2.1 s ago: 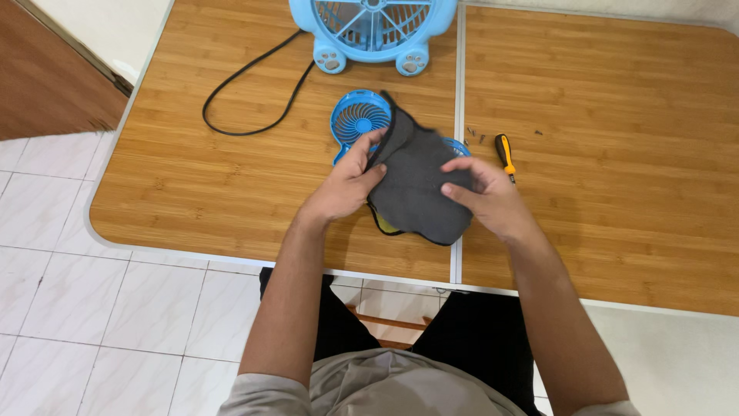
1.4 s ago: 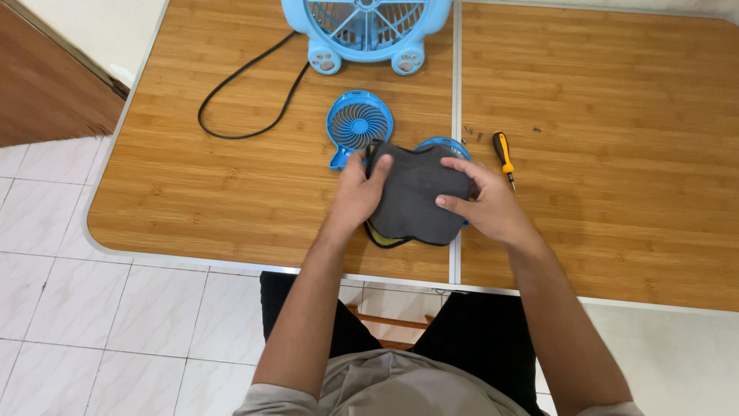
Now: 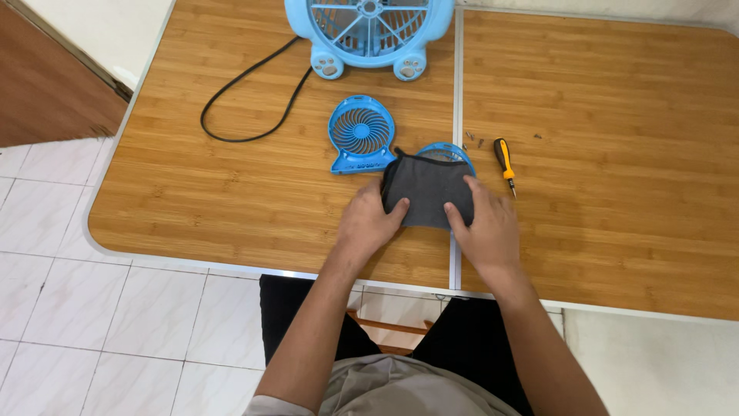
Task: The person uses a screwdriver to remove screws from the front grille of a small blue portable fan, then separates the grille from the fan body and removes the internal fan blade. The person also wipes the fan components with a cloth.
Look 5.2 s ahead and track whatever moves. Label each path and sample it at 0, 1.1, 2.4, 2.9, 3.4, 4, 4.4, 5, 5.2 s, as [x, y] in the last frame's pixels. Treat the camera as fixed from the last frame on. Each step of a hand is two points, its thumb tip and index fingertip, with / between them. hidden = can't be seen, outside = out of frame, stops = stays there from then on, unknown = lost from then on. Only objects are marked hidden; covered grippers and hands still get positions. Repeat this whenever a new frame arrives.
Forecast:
dark gray cloth with yellow underside: [428, 191] [394, 196] [526, 194] [535, 195] stops
small blue fan body with red base panel: [446, 154] [446, 154] [446, 154] [443, 171] [435, 177] [436, 151] [439, 136] [432, 139] [433, 140]
translucent plastic fan blade: hidden [443, 171] [443, 171] [444, 168] [434, 165] [435, 147] [436, 138] [429, 142] [429, 143]
left hand: [408, 201]/[380, 183] [378, 205]/[373, 185] [424, 184]/[402, 161] [413, 172]/[409, 159] [410, 169]/[398, 145] [411, 162]/[419, 153] [407, 162]/[404, 141] [397, 158]/[393, 138] [397, 158]/[396, 139]
right hand: [448, 206]/[470, 178] [390, 238]/[392, 197] [537, 201]/[559, 180] [428, 191]/[452, 160] [420, 190]/[439, 144] [433, 146]/[448, 129] [432, 149]/[463, 122] [424, 162]/[458, 132] [425, 157]/[457, 133]

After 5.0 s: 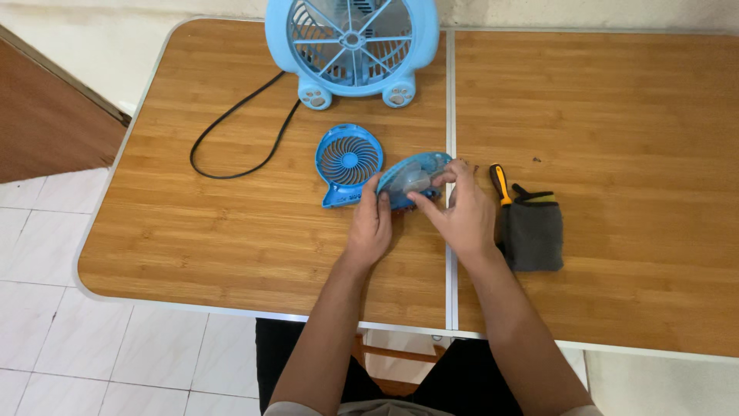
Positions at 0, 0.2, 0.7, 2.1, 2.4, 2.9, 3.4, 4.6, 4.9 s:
small blue fan body with red base panel: [412, 185] [412, 187] [410, 190] [413, 194] [413, 196] [409, 194] [408, 189] [414, 190] [422, 198]
translucent plastic fan blade: [415, 180] [413, 183] [412, 188] [416, 192] [416, 194] [410, 193] [408, 195] [501, 174] [458, 182]
left hand: [385, 194]/[381, 173] [385, 194]/[384, 174] [385, 195]/[384, 172] [386, 196]/[385, 173] [384, 194]/[387, 171] [377, 190]/[382, 169] [370, 185]/[380, 166] [400, 201]/[375, 162] [404, 216]/[385, 167]
right hand: [412, 198]/[447, 166] [413, 194]/[444, 170] [411, 200]/[436, 184] [410, 205]/[429, 178] [410, 204]/[433, 187] [404, 203]/[414, 191] [407, 206]/[412, 195] [506, 177]/[518, 167] [463, 186]/[476, 178]

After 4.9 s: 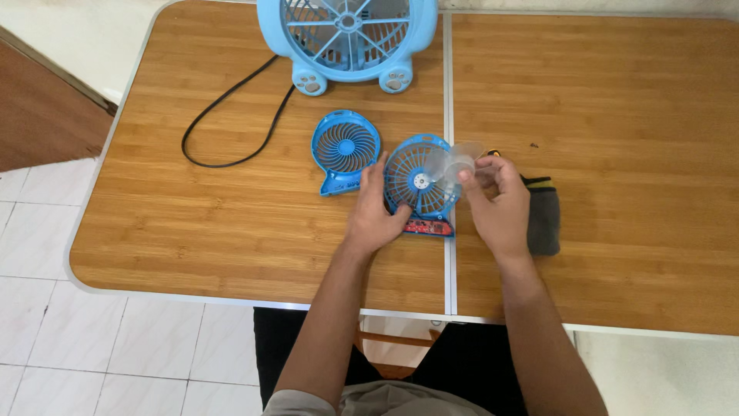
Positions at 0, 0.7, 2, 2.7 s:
dark gray cloth with yellow underside: [542, 220] [542, 220] [542, 220] [524, 212]
small blue fan body with red base panel: [421, 186] [429, 208] stops
translucent plastic fan blade: [458, 169] [444, 172] [283, 208] [289, 207]
left hand: [403, 204]/[384, 155] [413, 204]/[399, 179] [285, 221]/[250, 199] [419, 215]/[386, 189]
right hand: [463, 173]/[476, 165] [447, 174]/[459, 168] [290, 206]/[300, 175] [503, 204]/[541, 179]

